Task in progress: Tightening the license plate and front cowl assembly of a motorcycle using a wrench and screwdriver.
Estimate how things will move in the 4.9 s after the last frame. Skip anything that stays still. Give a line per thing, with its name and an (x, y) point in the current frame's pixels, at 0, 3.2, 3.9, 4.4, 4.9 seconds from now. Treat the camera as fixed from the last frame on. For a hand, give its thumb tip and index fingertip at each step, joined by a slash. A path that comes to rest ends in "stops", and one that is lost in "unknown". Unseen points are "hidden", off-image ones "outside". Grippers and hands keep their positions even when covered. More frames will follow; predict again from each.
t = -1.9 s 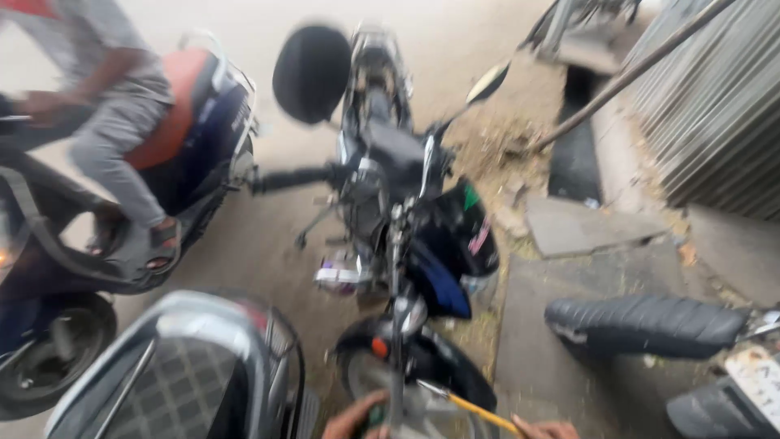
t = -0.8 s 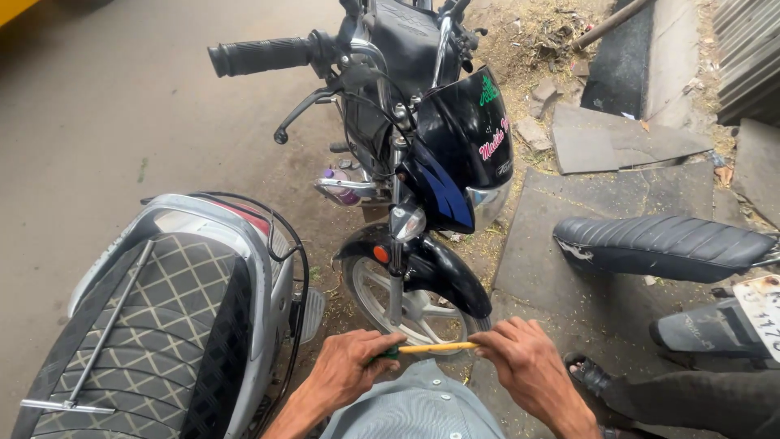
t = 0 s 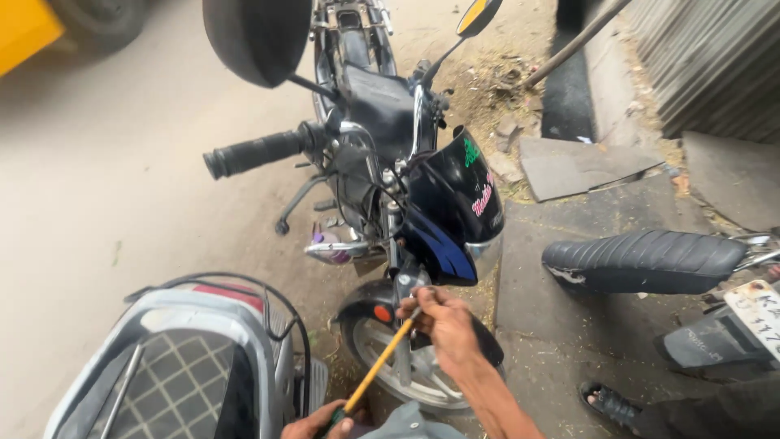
screwdriver with yellow shaft and green handle: (369, 378) (366, 325) (370, 326) (355, 329) (354, 323)
right hand: (430, 289)/(418, 292) (385, 276)/(376, 278) (387, 279)/(378, 280) (381, 281)/(368, 288) (375, 286)/(360, 296)

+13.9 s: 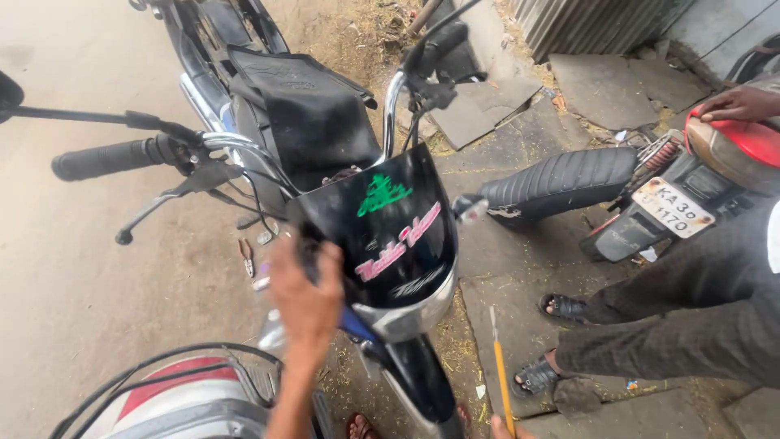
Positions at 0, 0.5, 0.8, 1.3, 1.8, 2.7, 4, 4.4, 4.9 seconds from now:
screwdriver with yellow shaft and green handle: (502, 380) (574, 286) (567, 202) (464, 83) (456, 95) (443, 376) outside outside outside
black and blue motorcycle handlebar and front cowl assembly: (380, 238) (434, 208) (425, 197) (393, 218) (355, 237) (329, 282) stops
left hand: (318, 242)/(287, 226) (300, 215)/(224, 202) (295, 183)/(157, 206) (248, 152)/(136, 132) (269, 166)/(216, 160) outside outside outside outside
right hand: (499, 429)/(505, 420) (564, 307)/(575, 333) (545, 226)/(534, 222) (471, 100)/(469, 67) (457, 108)/(471, 89) (460, 363)/(462, 346) outside outside outside

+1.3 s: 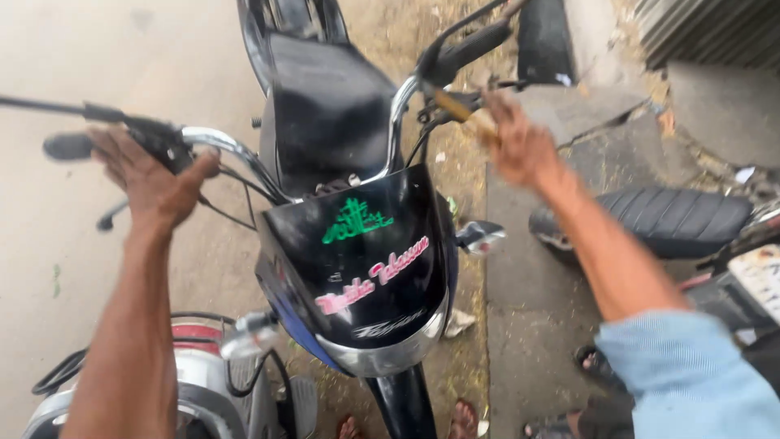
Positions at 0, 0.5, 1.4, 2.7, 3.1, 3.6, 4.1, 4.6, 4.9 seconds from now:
screwdriver with yellow shaft and green handle: (469, 118) (454, 132) outside outside outside outside stops
black and blue motorcycle handlebar and front cowl assembly: (360, 259) (318, 268) (255, 328) stops
left hand: (213, 160)/(97, 127) (218, 185)/(171, 167) outside outside outside outside outside (513, 395)/(523, 392) (533, 391)/(541, 383)
right hand: (481, 137)/(487, 96) (459, 146)/(482, 125) outside/(398, 428) outside outside outside outside/(521, 429) (562, 427)/(558, 405) (590, 396)/(584, 374)

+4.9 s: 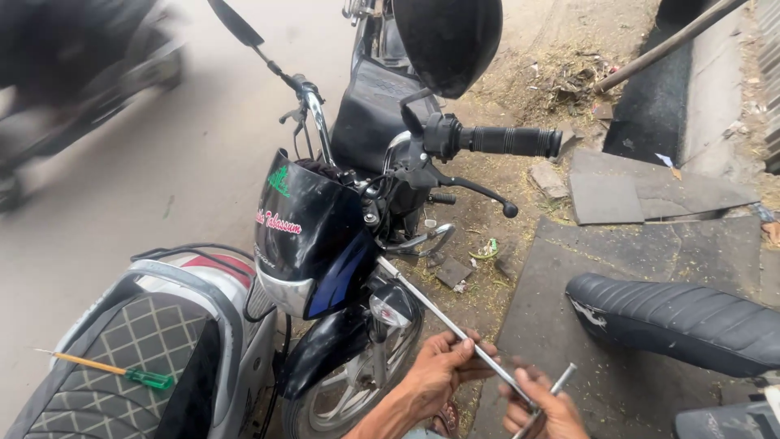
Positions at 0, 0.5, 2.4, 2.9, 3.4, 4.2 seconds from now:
left hand: (469, 342)/(479, 342) (462, 331)/(470, 333) (457, 326)/(463, 333) (448, 325)/(456, 333) (451, 327)/(459, 333) (440, 316)/(447, 320)
right hand: (523, 384)/(526, 368) (549, 393)/(546, 384) (530, 426)/(548, 397) (515, 408)/(495, 368) (487, 388)/(486, 359) (497, 398)/(495, 352)

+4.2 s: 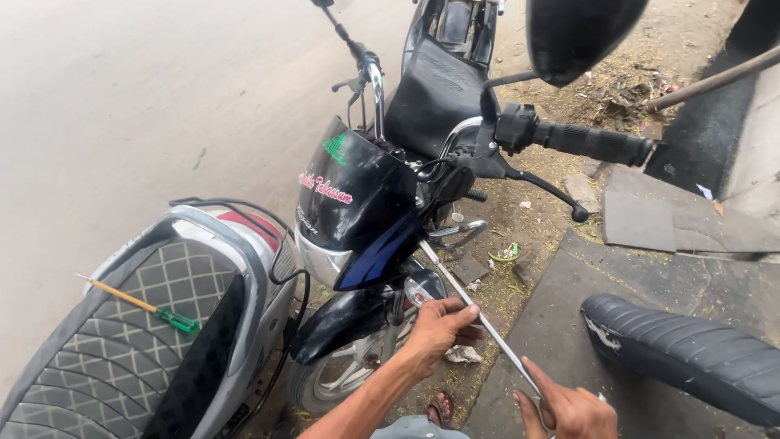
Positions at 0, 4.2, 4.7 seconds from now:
black and blue motorcycle handlebar and front cowl assembly: (351, 198) (317, 206) (339, 192)
right hand: (517, 399)/(524, 354) (512, 244)/(548, 182) (528, 213)/(582, 134)

